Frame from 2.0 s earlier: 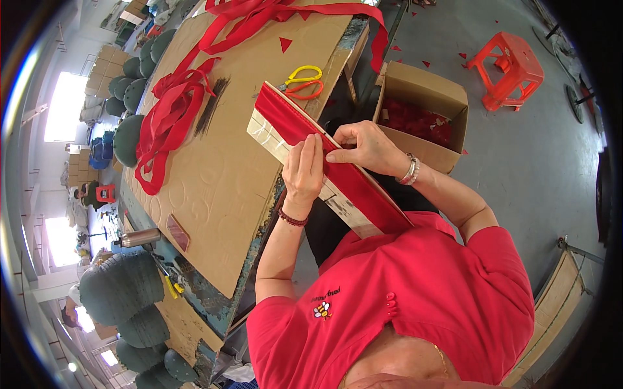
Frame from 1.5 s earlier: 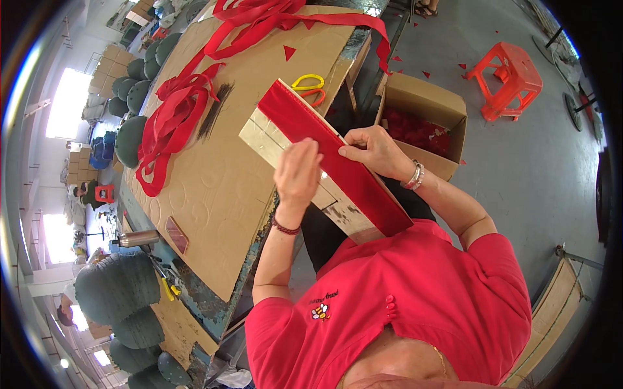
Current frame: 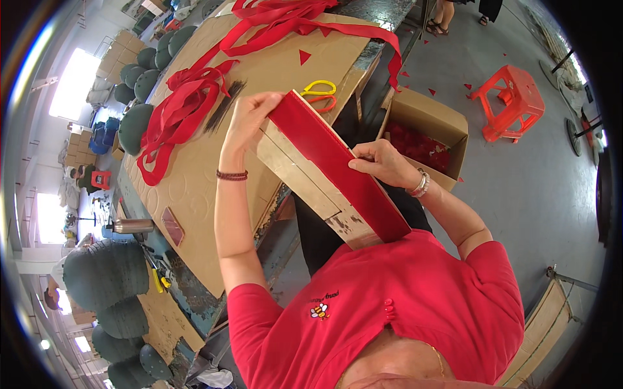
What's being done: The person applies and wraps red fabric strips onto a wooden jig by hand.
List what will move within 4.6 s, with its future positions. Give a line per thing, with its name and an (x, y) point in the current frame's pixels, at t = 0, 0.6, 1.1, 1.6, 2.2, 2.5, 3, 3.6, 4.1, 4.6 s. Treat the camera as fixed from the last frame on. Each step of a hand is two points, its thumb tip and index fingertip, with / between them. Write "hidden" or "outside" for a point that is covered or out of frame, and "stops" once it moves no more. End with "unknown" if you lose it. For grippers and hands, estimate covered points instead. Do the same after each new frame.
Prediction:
flat wooden jig wrapped with red fabric: (325, 175) (325, 182) (326, 179) (310, 195) (301, 229) (306, 195) (324, 181) (317, 169) (327, 167) (327, 169)
left hand: (278, 97)/(286, 101) (303, 152)/(271, 103) (340, 186)/(296, 144) (336, 222)/(309, 197) (333, 239)/(306, 217) (340, 223)/(315, 199) (266, 135)/(260, 114) (286, 92)/(292, 94) (285, 95)/(288, 96) (277, 111)/(277, 111)
right hand: (352, 164)/(362, 167) (348, 187)/(353, 182) (349, 189)/(355, 187) (342, 218)/(344, 192) (329, 253)/(330, 205) (338, 206)/(339, 197) (352, 174)/(350, 168) (353, 169)/(350, 166) (352, 166)/(349, 161) (353, 171)/(351, 166)

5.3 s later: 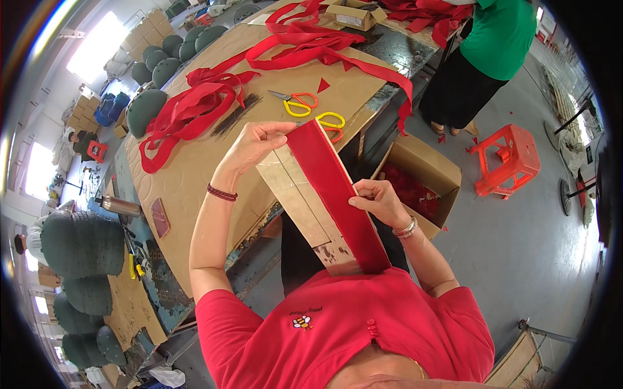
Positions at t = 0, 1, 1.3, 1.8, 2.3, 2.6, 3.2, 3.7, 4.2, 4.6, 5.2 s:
flat wooden jig wrapped with red fabric: (319, 199) (323, 205) (321, 203) (322, 200) (326, 201) (329, 201) (333, 201) (332, 200) (333, 200) (338, 179) (345, 164)
left hand: (287, 140)/(292, 134) (288, 143)/(289, 136) (288, 141)/(290, 133) (287, 134)/(290, 132) (304, 136)/(302, 137) (330, 142)/(322, 108) (349, 204)/(347, 174) (327, 176)/(327, 160) (314, 133)/(314, 131) (281, 110)/(277, 101) (313, 199)/(305, 189)
right hand: (351, 201)/(349, 197) (352, 196)/(351, 192) (353, 196)/(350, 192) (354, 196)/(350, 193) (356, 198)/(353, 195) (357, 197)/(355, 193) (360, 197)/(357, 193) (361, 194)/(359, 192) (359, 195)/(359, 194) (360, 163)/(359, 161) (373, 153)/(372, 151)

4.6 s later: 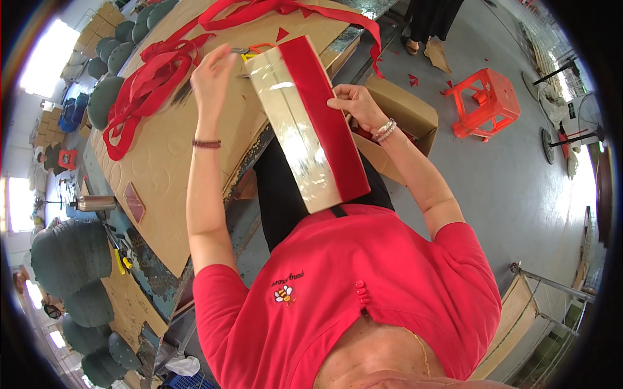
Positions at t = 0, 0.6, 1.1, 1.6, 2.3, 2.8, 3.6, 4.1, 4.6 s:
flat wooden jig wrapped with red fabric: (307, 122) (313, 108) (321, 134) (314, 134) (311, 137) (312, 137) (301, 139) (293, 142) (292, 147)
left hand: (237, 59)/(232, 51) (283, 148)/(274, 138) (305, 160)/(297, 149) (342, 158)/(338, 139) (341, 160)/(335, 140) (341, 160)/(334, 140) (323, 140)/(320, 119) (265, 88)/(269, 76) (257, 95)/(259, 88)
right hand: (328, 103)/(327, 101) (341, 93)/(340, 91) (346, 124)/(346, 122) (339, 127)/(338, 123) (335, 129)/(334, 126) (334, 129)/(334, 126) (324, 133)/(325, 131) (316, 137)/(324, 137) (309, 139)/(308, 138)

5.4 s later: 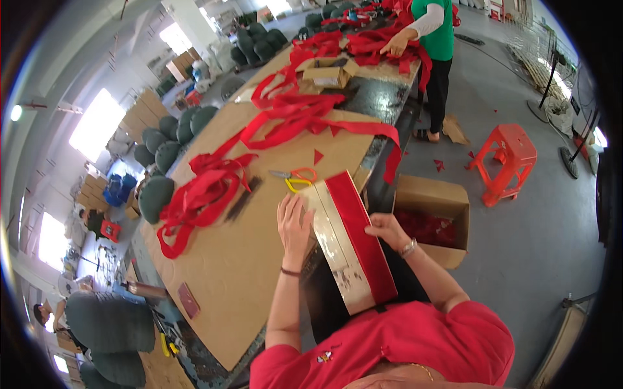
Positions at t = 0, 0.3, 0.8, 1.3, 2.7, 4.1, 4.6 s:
flat wooden jig wrapped with red fabric: (348, 241) (333, 251) (323, 268) (323, 274) (322, 276) (320, 240) (351, 232)
left hand: (312, 212)/(303, 199) (335, 223)/(330, 207) (336, 258)/(332, 249) (331, 267)/(330, 263) (331, 265)/(323, 245) (270, 221)/(266, 213) (330, 177)/(325, 180)
right hand: (366, 230)/(368, 231) (353, 240)/(351, 238) (339, 253)/(341, 252) (336, 257)/(339, 257) (335, 259)/(335, 261) (342, 228)/(341, 229) (371, 225)/(372, 227)

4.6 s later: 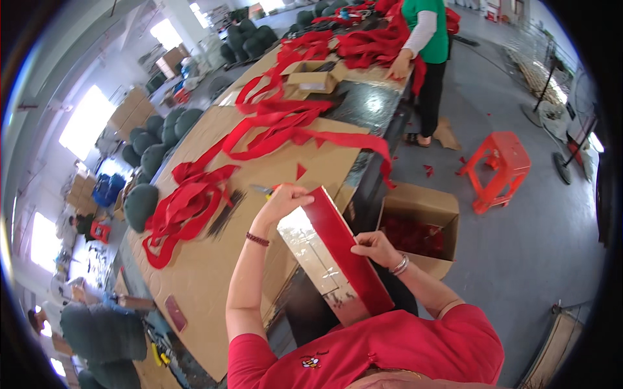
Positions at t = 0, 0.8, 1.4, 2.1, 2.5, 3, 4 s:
flat wooden jig wrapped with red fabric: (332, 257) (375, 233) (343, 225) (329, 209) (327, 225) (326, 226) (339, 266)
left hand: (311, 200)/(305, 202) (385, 207)/(386, 181) (318, 275)/(313, 253) (246, 257)/(237, 240) (315, 273)/(313, 243) (270, 277)/(261, 261) (277, 265)/(273, 247)
right hand: (353, 250)/(353, 251) (396, 226)/(394, 227) (369, 227)/(370, 227) (364, 220)/(357, 216) (351, 235)/(344, 230) (352, 235)/(341, 228) (349, 277)/(347, 271)

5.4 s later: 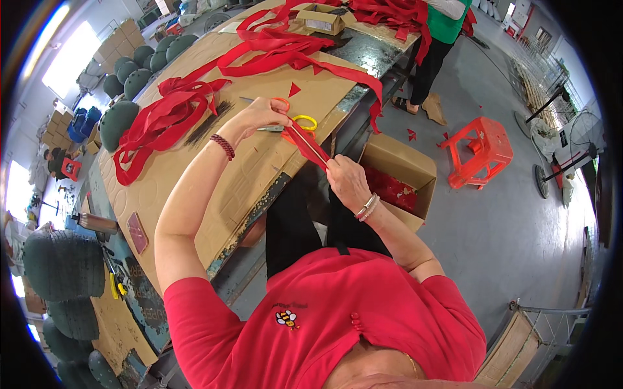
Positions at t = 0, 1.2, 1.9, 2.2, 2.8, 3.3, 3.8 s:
flat wooden jig wrapped with red fabric: (316, 156) (381, 123) (365, 125) (360, 124) (354, 127) (351, 122) (346, 121)
left hand: (287, 122)/(288, 113) (327, 177)/(314, 150) (327, 170)/(313, 142) (317, 165)/(306, 141) (308, 163)/(297, 144) (316, 161)/(297, 139) (308, 165)/(293, 148)
right hand: (328, 170)/(333, 171) (406, 127)/(407, 133) (394, 134)/(394, 140) (390, 137)/(390, 141) (381, 138)/(381, 142) (382, 136)/(378, 136) (377, 136)/(376, 137)

